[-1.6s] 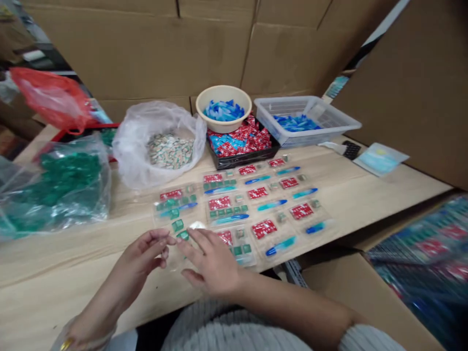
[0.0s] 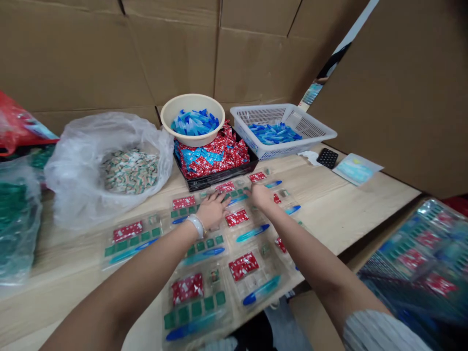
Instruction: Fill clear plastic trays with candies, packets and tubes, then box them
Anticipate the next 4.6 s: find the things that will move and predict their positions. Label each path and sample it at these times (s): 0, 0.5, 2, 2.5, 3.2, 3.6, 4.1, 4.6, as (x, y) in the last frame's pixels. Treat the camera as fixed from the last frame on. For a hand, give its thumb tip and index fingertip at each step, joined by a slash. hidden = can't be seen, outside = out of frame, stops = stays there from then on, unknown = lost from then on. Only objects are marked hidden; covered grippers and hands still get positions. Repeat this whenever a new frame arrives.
clear strip tray of green candies: (236, 196) (230, 203) hidden hidden hidden hidden hidden hidden
clear outer plastic bag: (18, 224) (18, 224) (18, 224) (18, 224) (18, 224) outside outside outside
clear bag of green candies: (12, 219) (12, 219) (12, 219) (12, 219) (12, 219) outside outside outside
left hand: (230, 211)/(233, 199) outside/(215, 298) outside outside outside outside outside unknown
right hand: (245, 191)/(252, 191) (243, 215)/(240, 213) outside/(14, 208) outside outside outside outside outside

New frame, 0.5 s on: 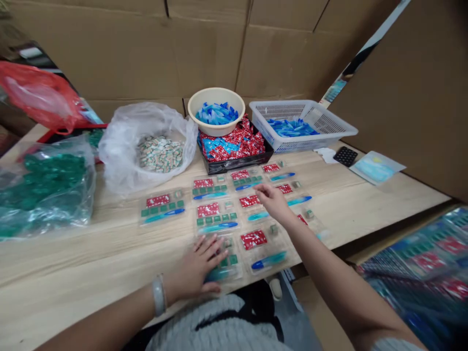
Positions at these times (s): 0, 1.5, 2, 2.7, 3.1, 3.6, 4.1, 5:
clear outer plastic bag: (45, 190) (45, 190) (45, 190) (45, 190) (52, 197) (40, 198) (21, 195) (21, 195)
clear bag of green candies: (42, 185) (42, 185) (42, 185) (42, 185) (52, 191) (39, 194) (29, 192) (29, 192)
left hand: (219, 293)/(230, 253) outside outside outside (15, 190)/(24, 181) outside outside outside
right hand: (258, 191)/(255, 190) (70, 158)/(94, 163) outside outside (39, 159)/(43, 149) (14, 181)/(34, 185) (10, 233)/(11, 238) (46, 246)/(48, 247)

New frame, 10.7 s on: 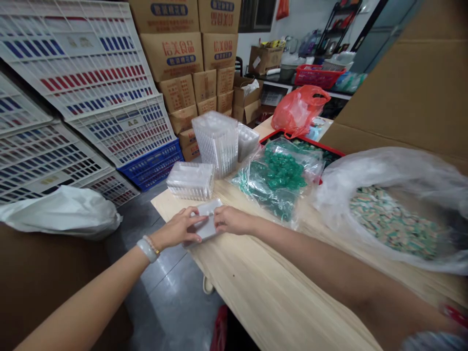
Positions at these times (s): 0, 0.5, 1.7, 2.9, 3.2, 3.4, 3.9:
thin silvery stack of blister trays: (204, 220) (203, 222) (202, 216) (204, 211) (211, 209) stops
single clear blister tray: hidden hidden (203, 214) (217, 207) (334, 271) (387, 280) (340, 236)
left hand: (202, 240)/(208, 218) (202, 237)/(209, 218) (200, 233)/(206, 217) (208, 231)/(206, 231) (245, 271)/(248, 256) unknown
right hand: (217, 231)/(216, 230) (217, 230)/(215, 227) (215, 227)/(215, 224) (225, 228)/(224, 226) (305, 297)/(296, 296) (340, 298)/(333, 306) (320, 155)/(339, 147)

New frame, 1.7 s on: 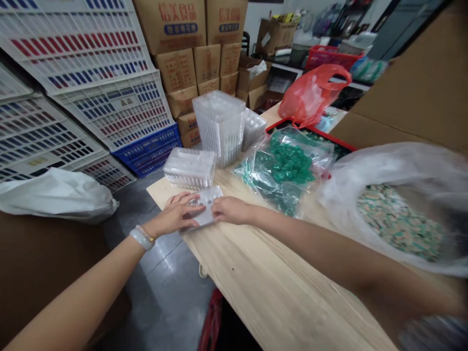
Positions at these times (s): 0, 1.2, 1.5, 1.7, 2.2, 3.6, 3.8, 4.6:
thin silvery stack of blister trays: (200, 208) (203, 204) (211, 201) stops
single clear blister tray: (203, 208) (217, 203) (336, 282) (378, 281) (345, 240) stops
clear outer plastic bag: (285, 170) (285, 170) (285, 170) (285, 170) (280, 169) (342, 121) (346, 115) (383, 84)
clear bag of green candies: (287, 167) (287, 167) (287, 167) (287, 167) (276, 169) (280, 162) (283, 161) (284, 162)
left hand: (199, 226)/(205, 209) (208, 227)/(206, 226) (248, 271)/(252, 256) unknown
right hand: (215, 220)/(215, 217) (227, 224)/(225, 222) (313, 303)/(300, 299) (344, 299)/(335, 306) (332, 148)/(353, 140) unknown

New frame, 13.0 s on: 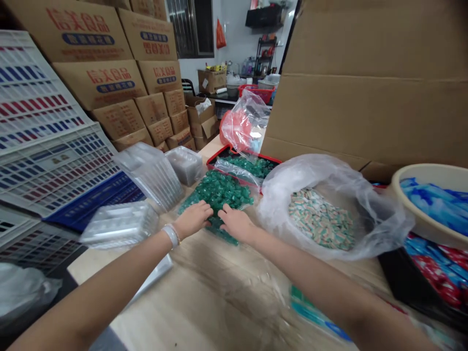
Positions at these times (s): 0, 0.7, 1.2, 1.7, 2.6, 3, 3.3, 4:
left hand: (211, 224)/(210, 219) (199, 228)/(192, 228) (200, 206)/(196, 206) (210, 218)/(210, 228) (211, 227)/(213, 240) (176, 227)/(185, 238) (204, 210)/(203, 215) (192, 209)/(197, 216)
right hand: (222, 227)/(221, 217) (235, 230)/(236, 233) (224, 234)/(224, 232) (215, 236)/(217, 235) (211, 221)/(202, 211) (212, 222)/(204, 212) (211, 221)/(205, 210) (210, 222)/(200, 213)

